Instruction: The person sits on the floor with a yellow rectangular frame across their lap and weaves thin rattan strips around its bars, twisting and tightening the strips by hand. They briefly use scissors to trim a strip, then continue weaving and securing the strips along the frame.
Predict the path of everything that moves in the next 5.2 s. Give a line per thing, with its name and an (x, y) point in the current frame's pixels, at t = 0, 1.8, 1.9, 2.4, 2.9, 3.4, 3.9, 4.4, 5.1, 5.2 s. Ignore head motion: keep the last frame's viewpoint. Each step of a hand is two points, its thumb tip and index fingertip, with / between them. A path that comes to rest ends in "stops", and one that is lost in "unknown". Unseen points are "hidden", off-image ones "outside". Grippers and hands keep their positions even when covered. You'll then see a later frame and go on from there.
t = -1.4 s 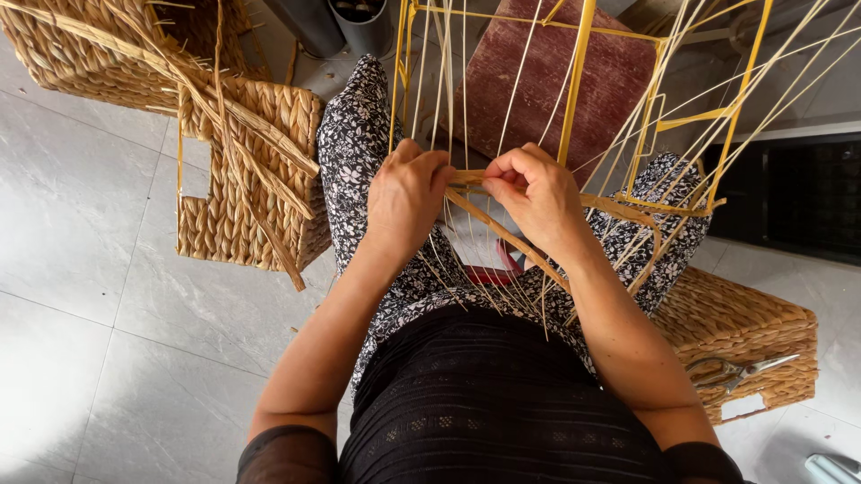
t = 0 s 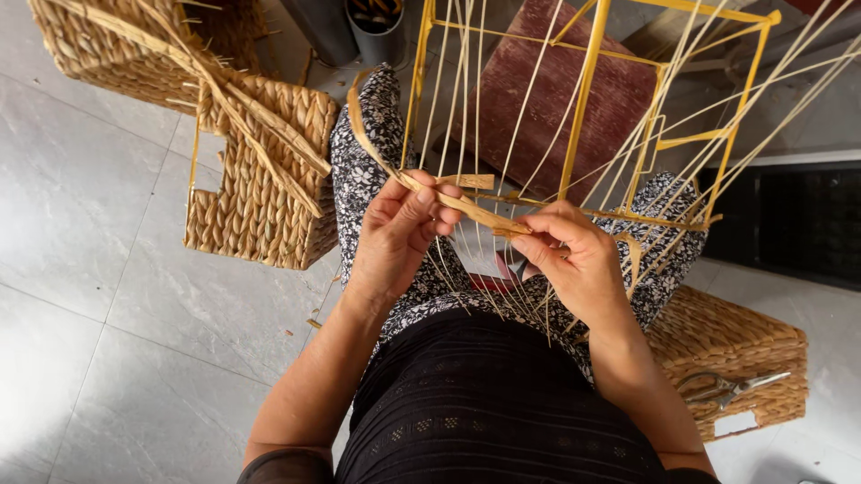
yellow wire basket frame with white spokes: (581, 108) (569, 120) stops
tan weaving strip: hidden (525, 265) (523, 264) (509, 248) (511, 255) (479, 230) (588, 116) (529, 85) (605, 202) (608, 191)
tan weaving strip: (437, 196) (776, 279) (810, 277) (626, 245) (608, 224) (606, 225) (615, 226) (614, 229) (545, 267) (545, 267)
left hand: (422, 191)/(434, 183) (426, 180)/(427, 175) (435, 182)/(432, 174) (442, 184)/(436, 176) (441, 204)/(435, 197) (449, 181)/(441, 172) (463, 179)/(456, 182) (460, 176)/(458, 178) (463, 152)/(464, 152) (448, 146)/(440, 143)
right hand: (517, 240)/(514, 223) (835, 341)/(857, 334) (726, 365)/(739, 358) (482, 198)/(484, 193) (459, 196)/(461, 189) (486, 243)/(500, 234) (490, 189)/(490, 183) (518, 148)/(512, 154) (519, 201)/(526, 201) (519, 197)/(530, 195)

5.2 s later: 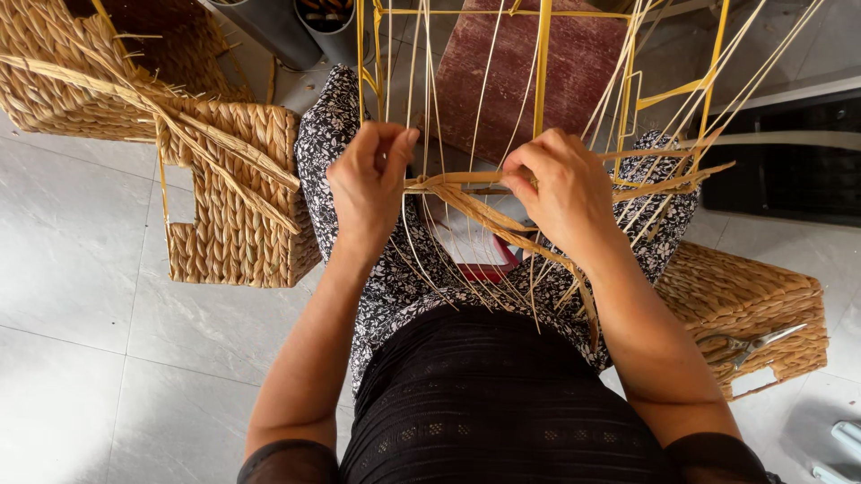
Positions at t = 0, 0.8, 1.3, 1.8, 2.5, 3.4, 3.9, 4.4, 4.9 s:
tan weaving strip: (592, 161) (595, 157) (595, 192) hidden hidden hidden hidden hidden hidden
tan weaving strip: (538, 247) (603, 187) (568, 140) (556, 159) (589, 135) (557, 206) (590, 188) (598, 195) (580, 211)
left hand: (421, 140)/(412, 137) (463, 189)/(460, 186) (453, 174)/(447, 173) (451, 178)/(446, 173) (462, 169)/(461, 176) (384, 91)/(384, 75) (466, 168)/(458, 160) (480, 198)/(484, 186) (475, 174)/(469, 176)
right hand: (501, 181)/(513, 176) (477, 188)/(477, 184) (497, 202)/(501, 179) (493, 167)/(480, 141) (531, 156)/(515, 154) (574, 210)/(584, 208) (493, 260)/(495, 236) (629, 215)/(630, 203) (514, 170)/(501, 163)

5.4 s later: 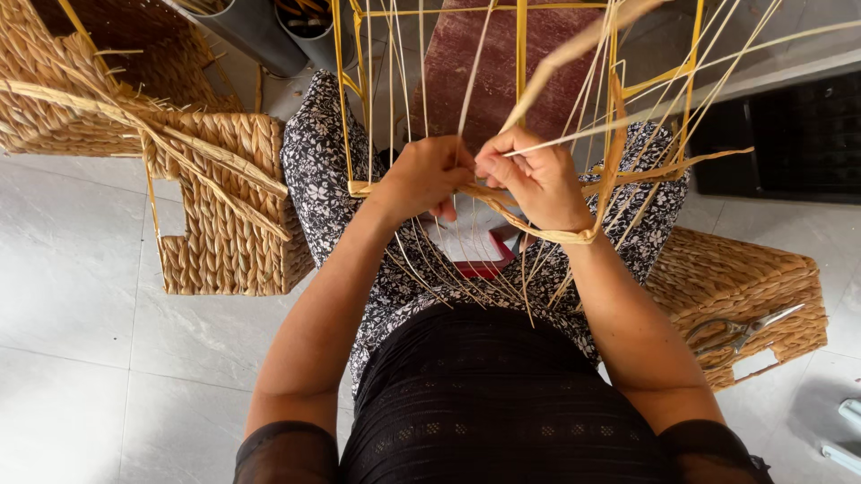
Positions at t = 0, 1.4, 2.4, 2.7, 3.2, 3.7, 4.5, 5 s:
tan weaving strip: (565, 237) (599, 188) (599, 188) (598, 196) (606, 206) (606, 204) (597, 206) hidden
tan weaving strip: (174, 153) (191, 145) (719, 211) (680, 229) (607, 206) (606, 206) (605, 204) (588, 182)
left hand: (468, 173)/(465, 174) (264, 188)/(247, 205) (458, 211)/(461, 192) (476, 194)/(478, 186) (466, 181)/(460, 168) (459, 201)/(449, 194) (470, 170)/(454, 162) (479, 191)/(482, 179)
right hand: (485, 157)/(486, 156) (546, 272)/(529, 265) (821, 208)/(836, 196) (774, 201)/(790, 192) (487, 186)/(490, 176) (472, 185)/(471, 169) (483, 225)/(500, 217) (564, 176)/(565, 163)

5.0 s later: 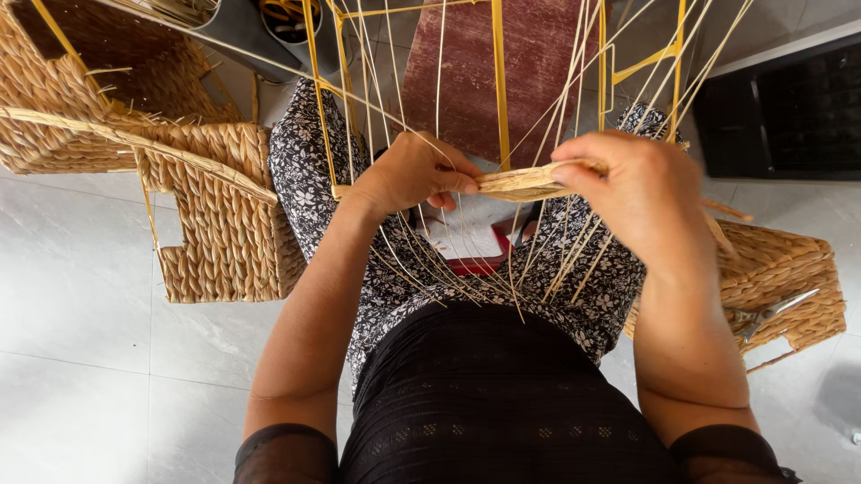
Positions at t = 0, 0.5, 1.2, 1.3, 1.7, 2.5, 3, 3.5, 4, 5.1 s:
tan weaving strip: (572, 175) (607, 139) (570, 150) (564, 133) (571, 134) (617, 157) (584, 186) (581, 173) (575, 172) (556, 237)
left hand: (473, 187)/(477, 175) (465, 164)/(457, 164) (469, 172)/(463, 169) (468, 172)/(462, 167) (461, 160)/(458, 162) (480, 148)/(485, 165) (476, 172)/(462, 146) (478, 160)/(462, 147) (469, 153)/(464, 149) (484, 152)/(471, 159)
right hand: (556, 168)/(557, 155) (503, 190)/(498, 173) (493, 160)/(487, 154) (480, 147)/(480, 131) (540, 138)/(517, 136) (500, 176)/(512, 177) (599, 197)/(591, 183) (506, 224)/(518, 212) (549, 204)/(532, 191) (506, 137)/(509, 103)

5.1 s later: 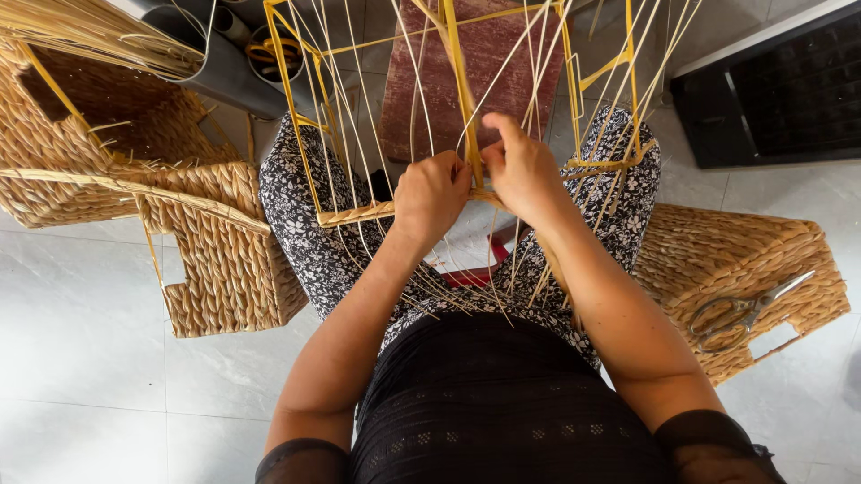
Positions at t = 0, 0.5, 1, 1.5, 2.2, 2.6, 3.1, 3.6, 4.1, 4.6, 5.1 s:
yellow wire basket frame with white spokes: (463, 94) (461, 96) (466, 92) (470, 90) (479, 97) (488, 100) (476, 100) (469, 102) stops
tan weaving strip: (545, 242) (540, 230) (544, 234) (544, 234) (544, 234) (544, 234) (538, 235) (575, 254) (577, 184) (556, 99) (521, 102)
left hand: (469, 166)/(458, 174) (469, 178)/(473, 184) (425, 143)/(427, 128) (327, 184)/(318, 162) (325, 178)/(318, 150) (328, 166)/(323, 140) (419, 182)/(433, 168) (466, 189)/(486, 185) (492, 184)/(487, 176) (485, 180)/(478, 165) (485, 179)/(477, 165)
right hand: (490, 150)/(489, 117) (475, 153)/(478, 144) (531, 181)/(533, 178) (538, 171)/(527, 163) (631, 170)/(620, 172) (622, 215)/(614, 208) (551, 250)/(552, 217) (619, 278)/(607, 254) (657, 189)/(654, 182) (533, 165)/(542, 133) (522, 181)/(516, 180)

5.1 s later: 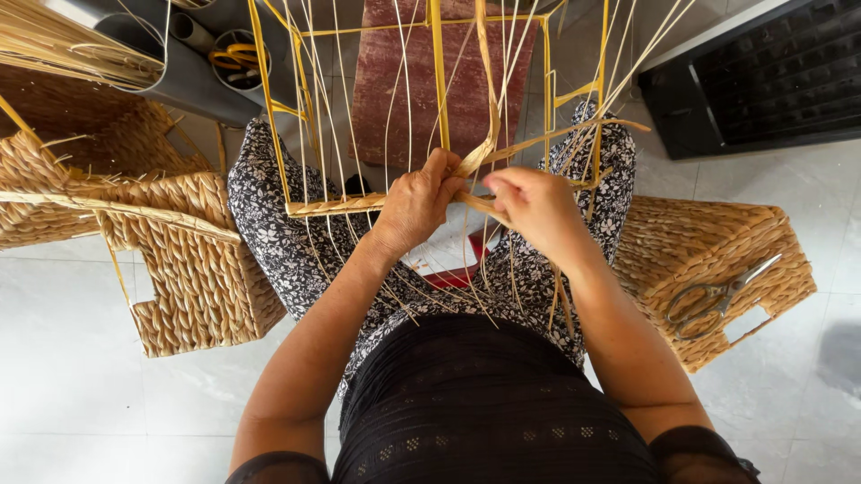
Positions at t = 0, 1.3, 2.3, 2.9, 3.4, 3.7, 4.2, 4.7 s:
tan weaving strip: (491, 101) (566, 156) (548, 230) (536, 247) stops
left hand: (461, 179)/(453, 165) (477, 179)/(482, 174) (473, 178)/(481, 178) (473, 179)/(466, 180) (476, 175)/(472, 174) (473, 172)/(468, 171) (494, 171)/(496, 172) (456, 150)/(448, 142)
right hand: (497, 179)/(492, 179) (490, 188)/(508, 173) (529, 190)/(513, 184) (497, 179)/(497, 180) (564, 134)/(552, 137) (556, 142)/(535, 151) (511, 181)/(529, 160) (523, 187)/(537, 182)

